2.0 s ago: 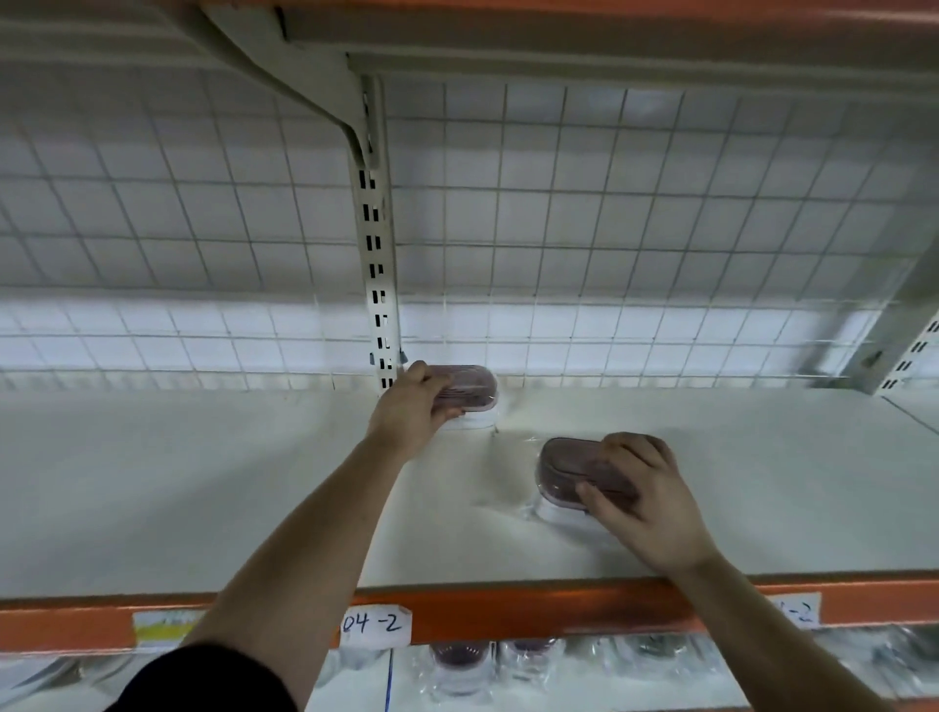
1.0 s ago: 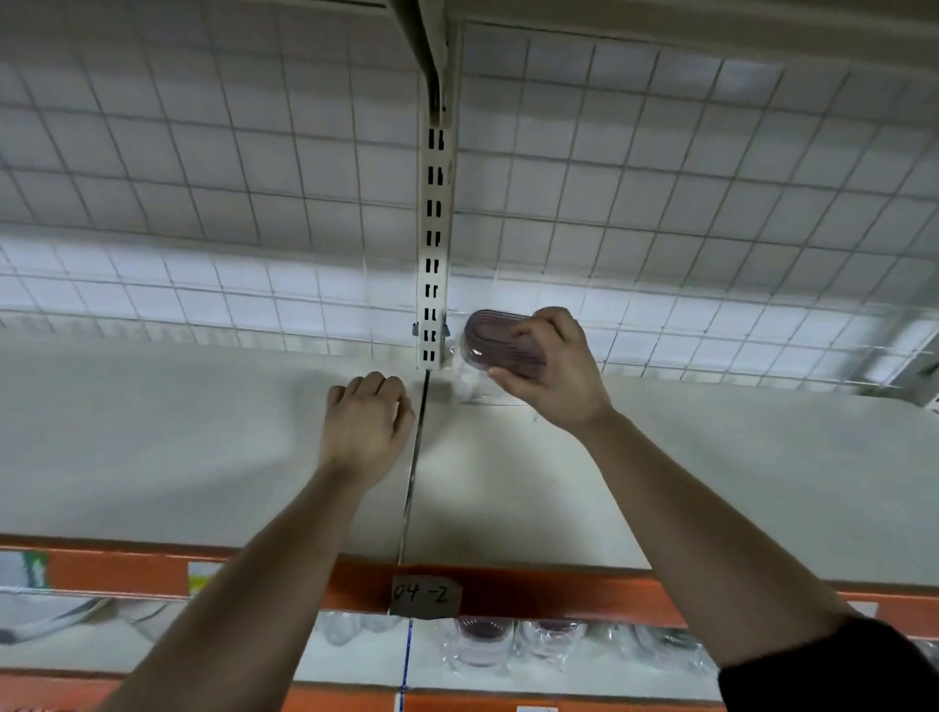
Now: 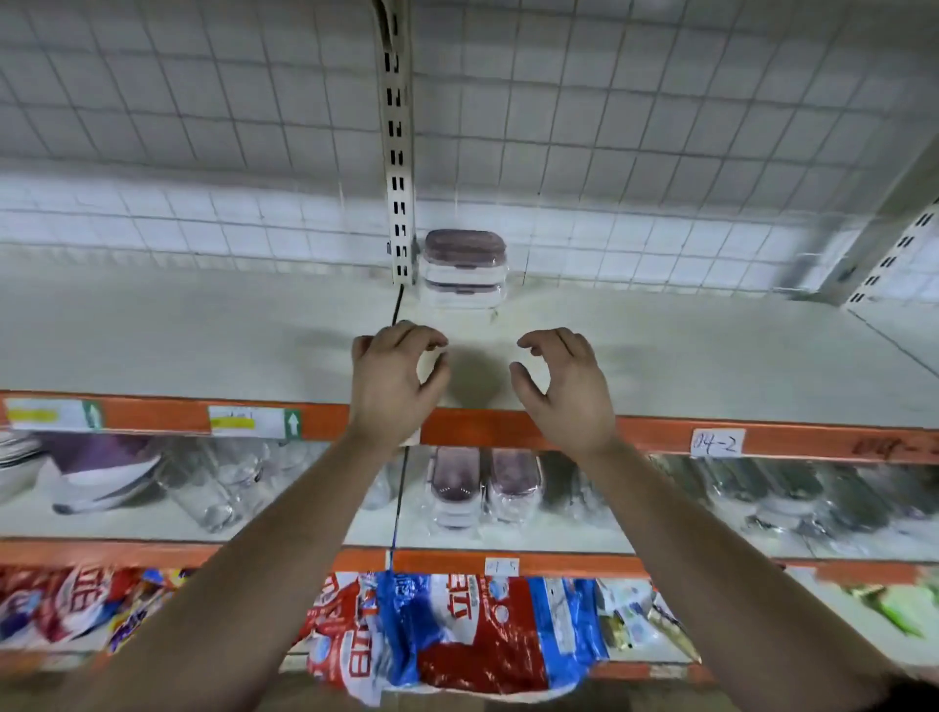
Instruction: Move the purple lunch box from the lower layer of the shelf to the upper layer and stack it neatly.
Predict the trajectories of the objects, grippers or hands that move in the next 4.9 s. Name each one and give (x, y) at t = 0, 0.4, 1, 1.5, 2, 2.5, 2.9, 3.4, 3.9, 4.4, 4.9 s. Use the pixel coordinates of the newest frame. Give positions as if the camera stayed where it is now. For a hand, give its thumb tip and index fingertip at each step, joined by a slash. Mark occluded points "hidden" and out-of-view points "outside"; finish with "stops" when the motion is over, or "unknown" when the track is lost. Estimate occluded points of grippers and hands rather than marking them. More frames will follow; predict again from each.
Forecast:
purple-lidded lunch box: (455, 477) (455, 477) (458, 467) (465, 491) (516, 553) (487, 385) (467, 336) (471, 315) (456, 329) stops
purple-lidded lunch box: (515, 477) (515, 477) (514, 464) (533, 488) (632, 552) (626, 396) (587, 351) (585, 350) (583, 354) (474, 289) (464, 289)
left hand: (442, 356)/(443, 347) (466, 509)/(463, 509) (481, 496)/(459, 476) (481, 524)/(462, 510) (534, 618)/(510, 584) (491, 417)/(465, 375) (476, 359)/(449, 327) (467, 332)/(450, 300) (388, 315)/(387, 320) (385, 319)/(378, 323) (378, 310)/(375, 319)
right hand: (519, 364)/(521, 348) (531, 512)/(531, 499) (497, 489)/(516, 470) (520, 512)/(536, 500) (623, 609)/(642, 567) (645, 421)/(640, 390) (596, 364)/(598, 349) (580, 365)/(601, 348) (572, 368)/(597, 344) (467, 310)/(485, 276) (472, 305)/(487, 277)

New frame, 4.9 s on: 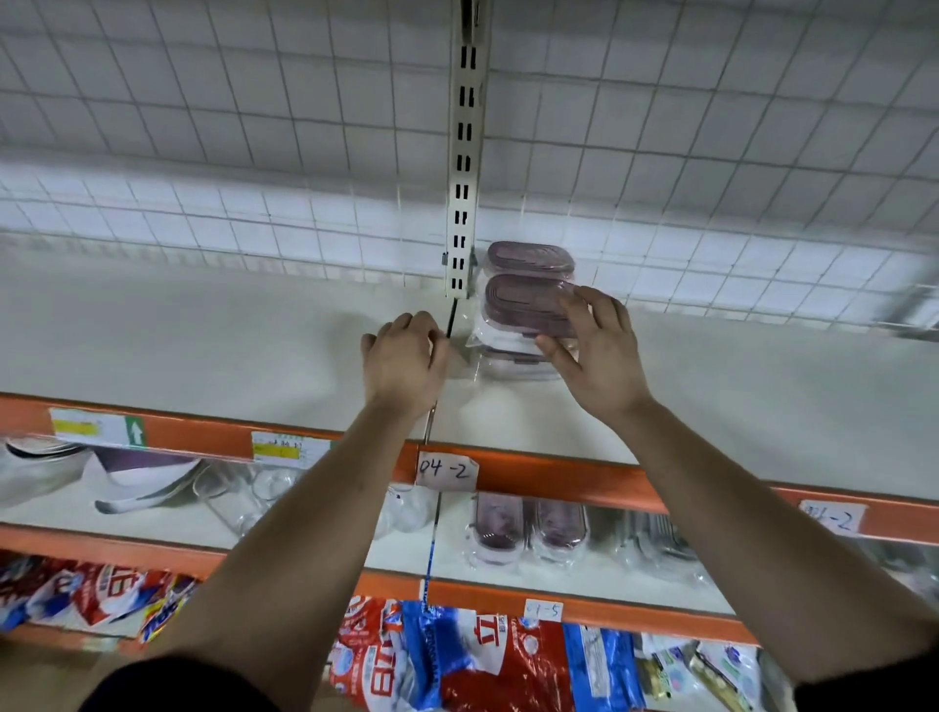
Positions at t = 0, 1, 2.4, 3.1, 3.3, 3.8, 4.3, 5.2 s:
purple-lidded lunch box: (499, 524) (499, 524) (542, 597) (611, 486) (611, 427) (657, 404) (641, 332) (621, 319)
purple-lidded lunch box: (560, 526) (560, 526) (646, 609) (795, 593) (816, 518) (776, 396) (772, 371) (769, 348)
left hand: (435, 333)/(430, 340) (528, 576)/(526, 567) (544, 648)/(524, 595) (584, 529)/(578, 452) (591, 460)/(592, 395) (666, 441)/(637, 403) (654, 346)/(640, 306) (658, 379)/(634, 376)
right hand: (541, 333)/(556, 301) (600, 597)/(594, 572) (633, 651)/(650, 615) (851, 617)/(838, 580) (865, 558)/(855, 527) (799, 421)/(780, 396) (773, 390)/(774, 373) (774, 368)/(774, 343)

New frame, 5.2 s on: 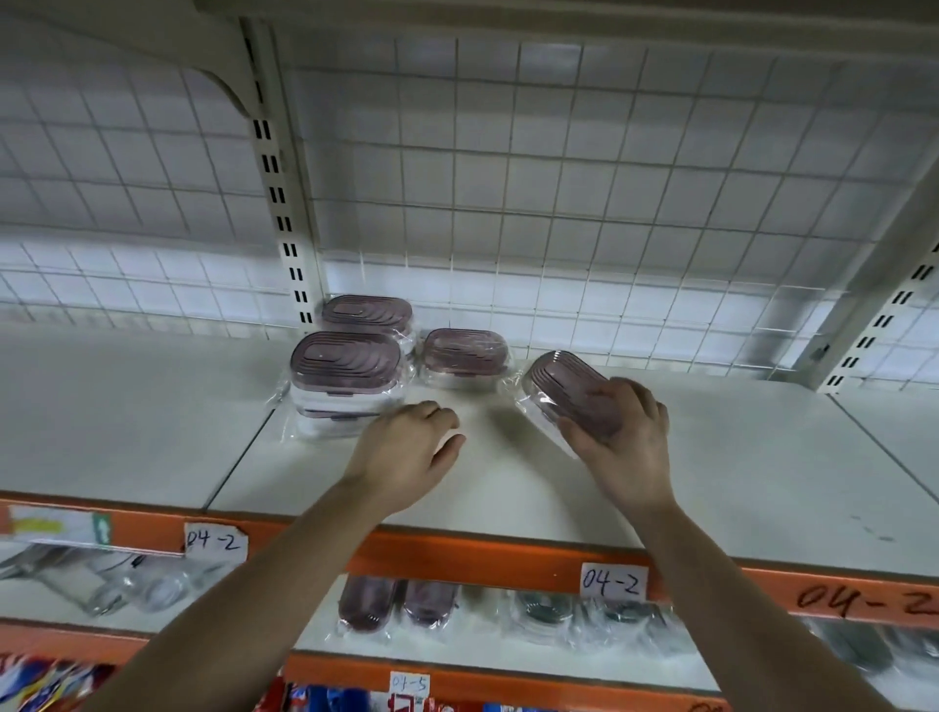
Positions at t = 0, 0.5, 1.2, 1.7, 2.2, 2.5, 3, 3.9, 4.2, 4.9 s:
purple-lidded lunch box: (569, 399) (459, 323) (467, 335) stops
purple-lidded lunch box: (367, 603) (367, 603) (367, 603) (367, 603) (367, 603) (365, 598) (343, 630) (401, 560) (443, 479) (470, 402)
purple-lidded lunch box: (428, 602) (428, 602) (428, 602) (428, 602) (428, 602) (428, 592) (428, 630) (568, 583) (595, 493) (598, 451)
left hand: (458, 435)/(452, 430) (423, 443)/(416, 452) (415, 488)/(407, 490) (349, 653)/(345, 649) (366, 639)/(364, 599) (387, 623)/(365, 596) (348, 669)/(339, 623) (386, 606)/(406, 517) (433, 493)/(444, 442) (478, 418)/(463, 379)
right hand: (566, 421)/(584, 394) (467, 342)/(469, 315) (507, 432)/(508, 401) (415, 604)/(419, 598) (393, 625)/(410, 598) (400, 616)/(427, 598) (404, 663)/(436, 640) (555, 647)/(584, 582) (610, 524)/(608, 484) (591, 475)/(613, 451)

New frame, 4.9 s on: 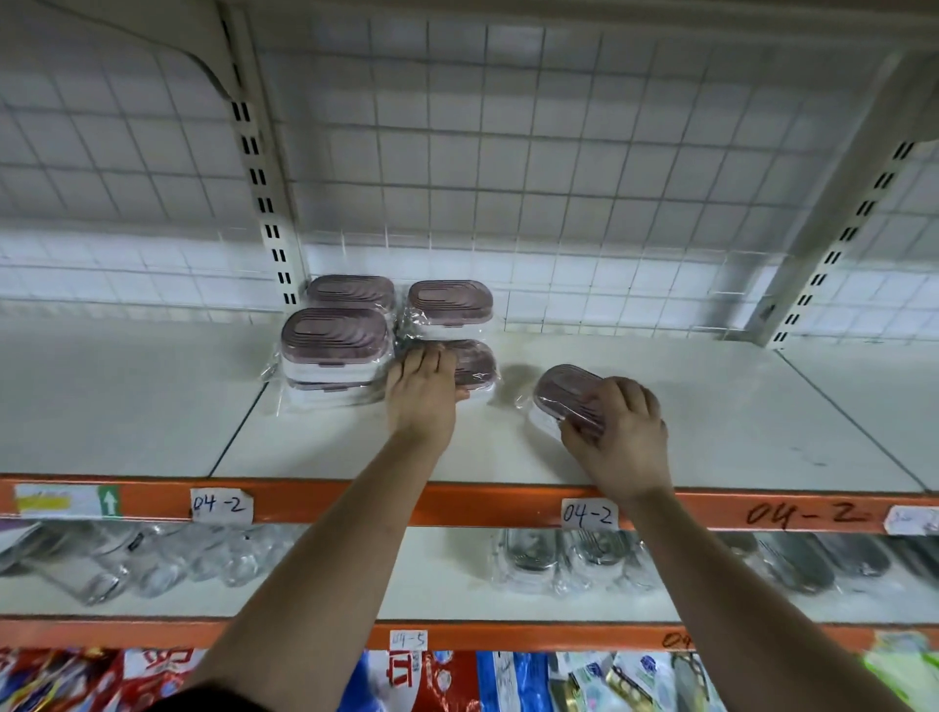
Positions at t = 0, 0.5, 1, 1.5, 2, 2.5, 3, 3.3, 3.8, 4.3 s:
purple-lidded lunch box: (455, 368) (452, 371) (444, 390) stops
purple-lidded lunch box: (574, 404) (574, 404) (476, 360) (439, 343) (449, 346) stops
purple-lidded lunch box: (341, 517) (341, 517) (341, 517) (341, 517) (341, 517) (341, 517) (341, 517) (356, 508) (351, 531) (274, 638)
purple-lidded lunch box: (400, 508) (400, 508) (400, 508) (400, 508) (400, 508) (400, 508) (400, 508) (406, 498) (409, 519) (385, 626)
left hand: (463, 383)/(447, 348) (451, 387)/(446, 349) (389, 415)/(379, 435) (386, 418)/(377, 439) (380, 485)/(378, 480) (344, 614)/(346, 618) (359, 534)/(360, 511) (384, 504)/(369, 478) (379, 524)/(357, 512) (338, 624)/(319, 604)
right hand: (567, 423)/(587, 404) (562, 425)/(591, 399) (480, 380)/(490, 352) (450, 362)/(457, 335) (446, 461)/(453, 444) (400, 620)/(411, 605) (420, 528)/(427, 496) (416, 503)/(434, 473) (430, 517)/(445, 495) (420, 625)/(445, 594)

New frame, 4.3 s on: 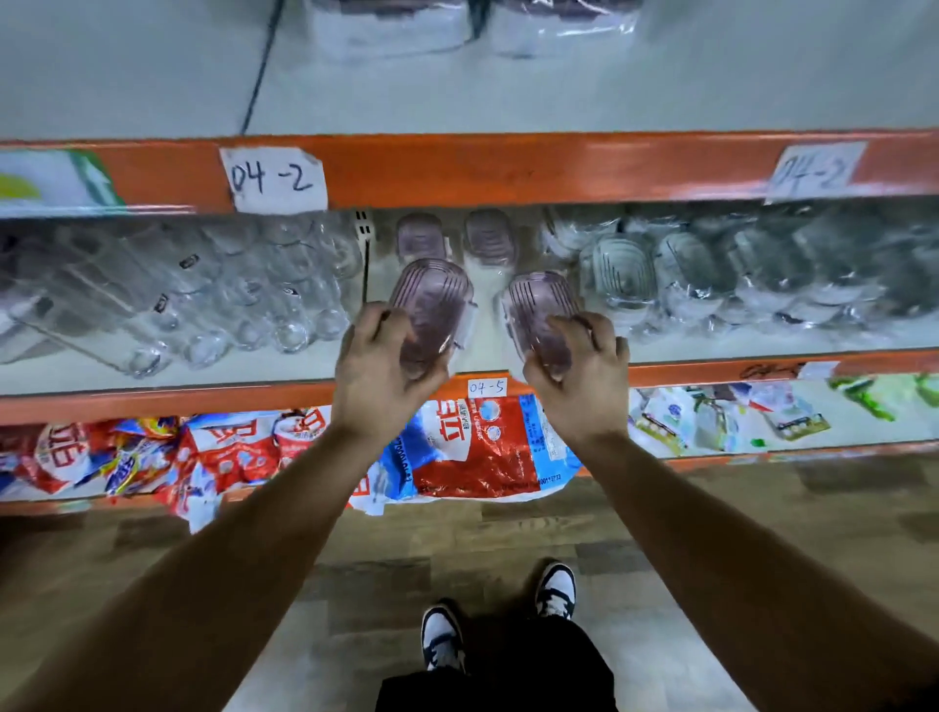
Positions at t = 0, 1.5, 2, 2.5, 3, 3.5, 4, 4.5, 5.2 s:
purple-lidded lunch box: (431, 314) outside outside outside outside outside outside stops
purple-lidded lunch box: (544, 321) outside outside outside outside outside outside outside outside
left hand: (441, 356)/(410, 342) (613, 76)/(538, 32) (651, 45)/outside outside outside outside outside/(532, 21) (554, 8)/(526, 53) (582, 35)/(560, 51)
right hand: (532, 353)/(547, 328) (782, 73)/(800, 38) (780, 40)/(804, 7) (777, 2)/outside (746, 53)/(769, 8) (759, 36)/outside outside outside outside

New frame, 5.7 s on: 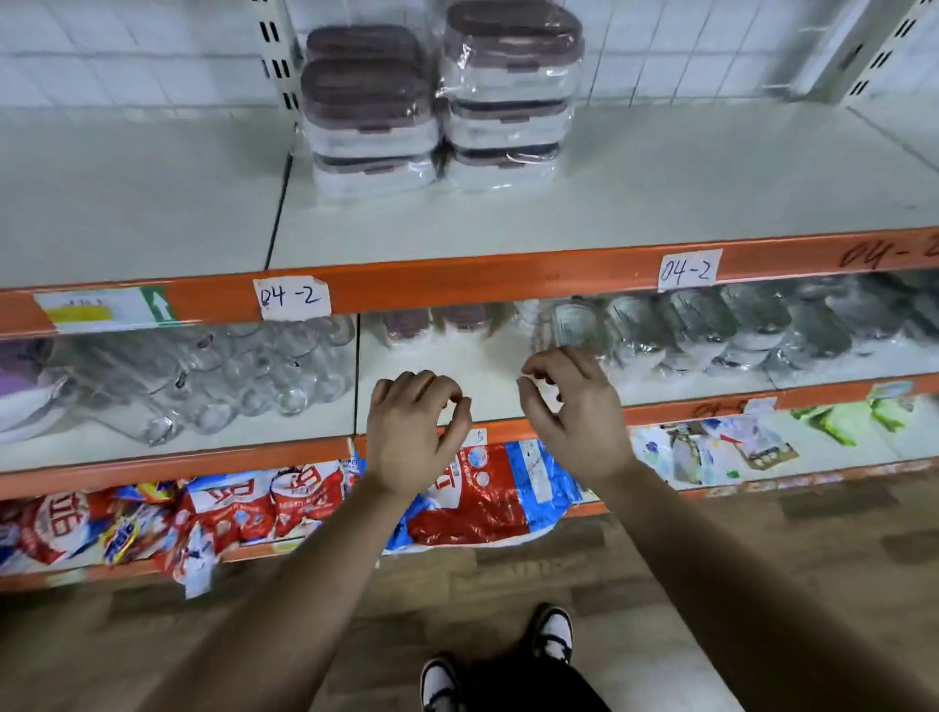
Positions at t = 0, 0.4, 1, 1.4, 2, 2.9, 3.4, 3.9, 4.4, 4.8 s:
purple-lidded lunch box: (406, 324) (406, 324) (406, 324) (411, 368) (399, 413) (393, 215) (394, 198) outside outside outside
purple-lidded lunch box: (465, 319) (465, 319) (465, 319) (472, 362) (521, 414) (583, 237) (549, 186) (506, 181) (503, 164) (503, 176)
left hand: (460, 394)/(454, 402) (435, 394)/(427, 389) (436, 366)/(408, 334) (429, 393)/(406, 389) (414, 454)/(393, 408) (379, 239)/(374, 203) (416, 228)/(359, 187) (346, 9)/outside (374, 24)/outside (368, 17)/outside
right hand: (527, 378)/(528, 372) (477, 388)/(482, 372) (454, 347)/(471, 325) (464, 386)/(483, 365) (525, 452)/(532, 405) (610, 267)/(593, 218) (580, 212)/(550, 187) (487, 233)/(503, 190) (489, 232)/(504, 183) (489, 237)/(497, 182)

